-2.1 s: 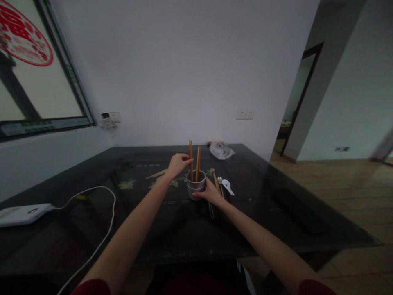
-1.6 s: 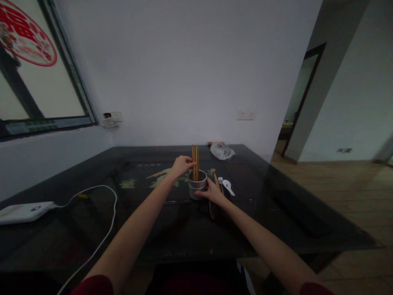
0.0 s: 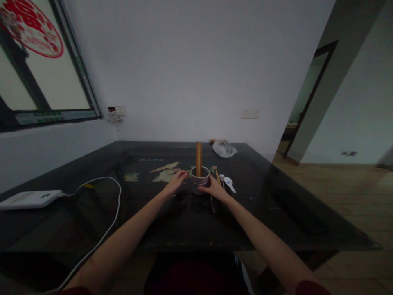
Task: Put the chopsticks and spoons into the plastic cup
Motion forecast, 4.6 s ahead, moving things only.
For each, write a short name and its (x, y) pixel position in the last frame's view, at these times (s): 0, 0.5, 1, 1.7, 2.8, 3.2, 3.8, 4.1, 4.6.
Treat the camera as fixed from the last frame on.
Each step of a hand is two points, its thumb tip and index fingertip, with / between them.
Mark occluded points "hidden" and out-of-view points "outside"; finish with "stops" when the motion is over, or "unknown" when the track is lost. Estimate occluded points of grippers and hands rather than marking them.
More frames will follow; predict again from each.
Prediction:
pair of wooden chopsticks: (220, 185) (220, 185) (220, 185) (220, 185) (220, 188) (219, 186) (220, 179) (220, 178) (220, 169)
left hand: (188, 173)/(189, 174) (194, 186)/(195, 175) (198, 189)/(196, 176) stops
right hand: (198, 189)/(201, 174) (199, 191)/(201, 175) (201, 192)/(201, 175) (224, 175)/(220, 173) (219, 184)/(218, 178) (218, 182)/(218, 176) (219, 173)/(218, 169) (219, 171)/(217, 168) (220, 168)/(220, 162)

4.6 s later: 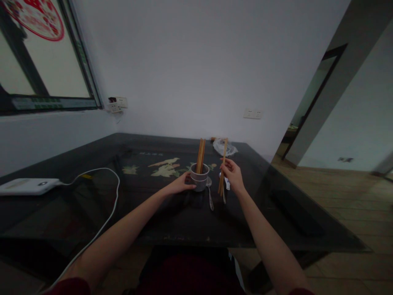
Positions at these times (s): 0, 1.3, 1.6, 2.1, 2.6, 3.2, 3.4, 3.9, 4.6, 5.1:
pair of wooden chopsticks: (223, 166) (221, 167) (221, 167) (221, 168) (221, 167) (234, 154) (228, 147) (206, 150) (205, 156) (207, 156)
right hand: (221, 165)/(220, 160) (219, 166)/(220, 170) (219, 166)/(220, 171) (219, 166)/(220, 170) (219, 166)/(219, 169) (233, 152)/(233, 156) (229, 144)/(228, 147) (203, 149)/(206, 153) (202, 158)/(204, 159) (203, 159)/(205, 157)

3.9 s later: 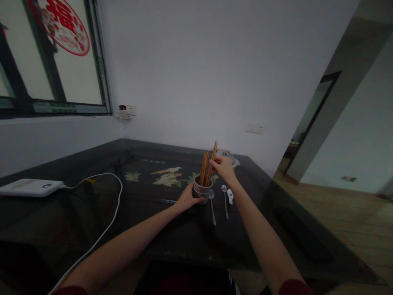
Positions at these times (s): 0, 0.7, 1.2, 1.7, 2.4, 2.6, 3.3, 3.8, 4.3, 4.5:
pair of wooden chopsticks: (212, 162) (209, 167) (210, 167) (210, 168) (208, 169) stops
right hand: (207, 160)/(210, 165) (205, 169)/(208, 171) (207, 170)/(208, 169) (207, 171)/(208, 170) (206, 169)/(207, 170) (208, 167)/(209, 169) (206, 168)/(208, 171) (226, 179)/(225, 181) (226, 185)/(224, 186) (224, 187)/(223, 188)

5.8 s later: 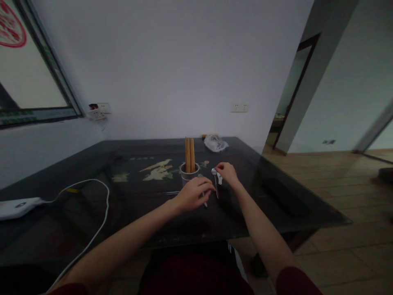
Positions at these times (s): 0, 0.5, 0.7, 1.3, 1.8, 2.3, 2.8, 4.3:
white soup spoon: (220, 179) (220, 182) (220, 184) (220, 187) (223, 173) (193, 152) (180, 151) (188, 162)
left hand: (208, 192)/(215, 191) (225, 178)/(226, 177) (226, 177)/(224, 174) (225, 178)/(223, 176) (223, 177)/(223, 176) (196, 155)/(192, 156) (184, 151)/(182, 151) (188, 164)/(185, 166)
right hand: (216, 169)/(216, 170) (226, 165)/(225, 166) (228, 165)/(227, 167) (228, 166)/(226, 167) (232, 160)/(230, 162) (213, 164)/(212, 166) (202, 166)/(202, 163) (192, 185)/(193, 172)

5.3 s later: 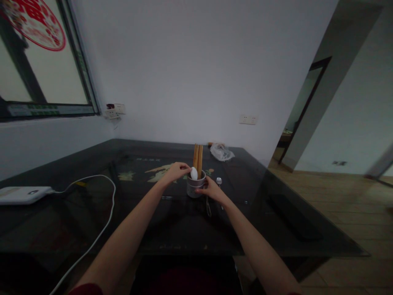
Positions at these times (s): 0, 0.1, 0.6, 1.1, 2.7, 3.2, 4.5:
metal spoon: (208, 204) (208, 204) (208, 204) (208, 204) (209, 198) (216, 187) (201, 168)
left hand: (192, 170)/(191, 172) (192, 169)/(191, 172) (188, 167)/(188, 168) (187, 163)/(188, 164) (188, 183)/(192, 178) (193, 196)/(196, 180) (199, 192)/(195, 177)
right hand: (196, 192)/(198, 178) (196, 192)/(198, 178) (195, 192)/(198, 177) (196, 194)/(198, 178) (207, 192)/(208, 192) (214, 181)/(215, 185) (201, 166)/(204, 170)

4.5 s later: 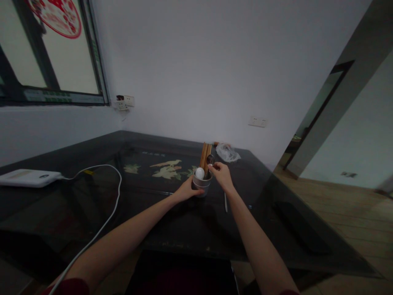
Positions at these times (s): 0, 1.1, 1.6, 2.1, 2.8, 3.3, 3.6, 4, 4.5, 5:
metal spoon: (208, 168) (194, 167) stops
long thin metal spoon: (225, 200) (225, 200) (225, 200) (225, 200) (225, 200) (225, 200) (233, 197) (234, 199) (243, 188) (225, 149)
left hand: (204, 192)/(200, 176) (204, 192)/(200, 176) (203, 193)/(199, 176) (196, 196)/(195, 182) (216, 209)/(215, 210) (231, 187)/(230, 187) (228, 188)/(226, 186) (230, 194)/(229, 190) (235, 178)/(232, 182) (219, 144)/(215, 149)
right hand: (209, 165)/(211, 170) (212, 170)/(212, 173) (225, 181)/(225, 185) (225, 188)/(227, 188) (230, 187)/(230, 189) (235, 186)/(235, 187) (234, 184)/(234, 186) (236, 182)/(236, 184) (246, 171)/(241, 173) (215, 174)/(214, 170)

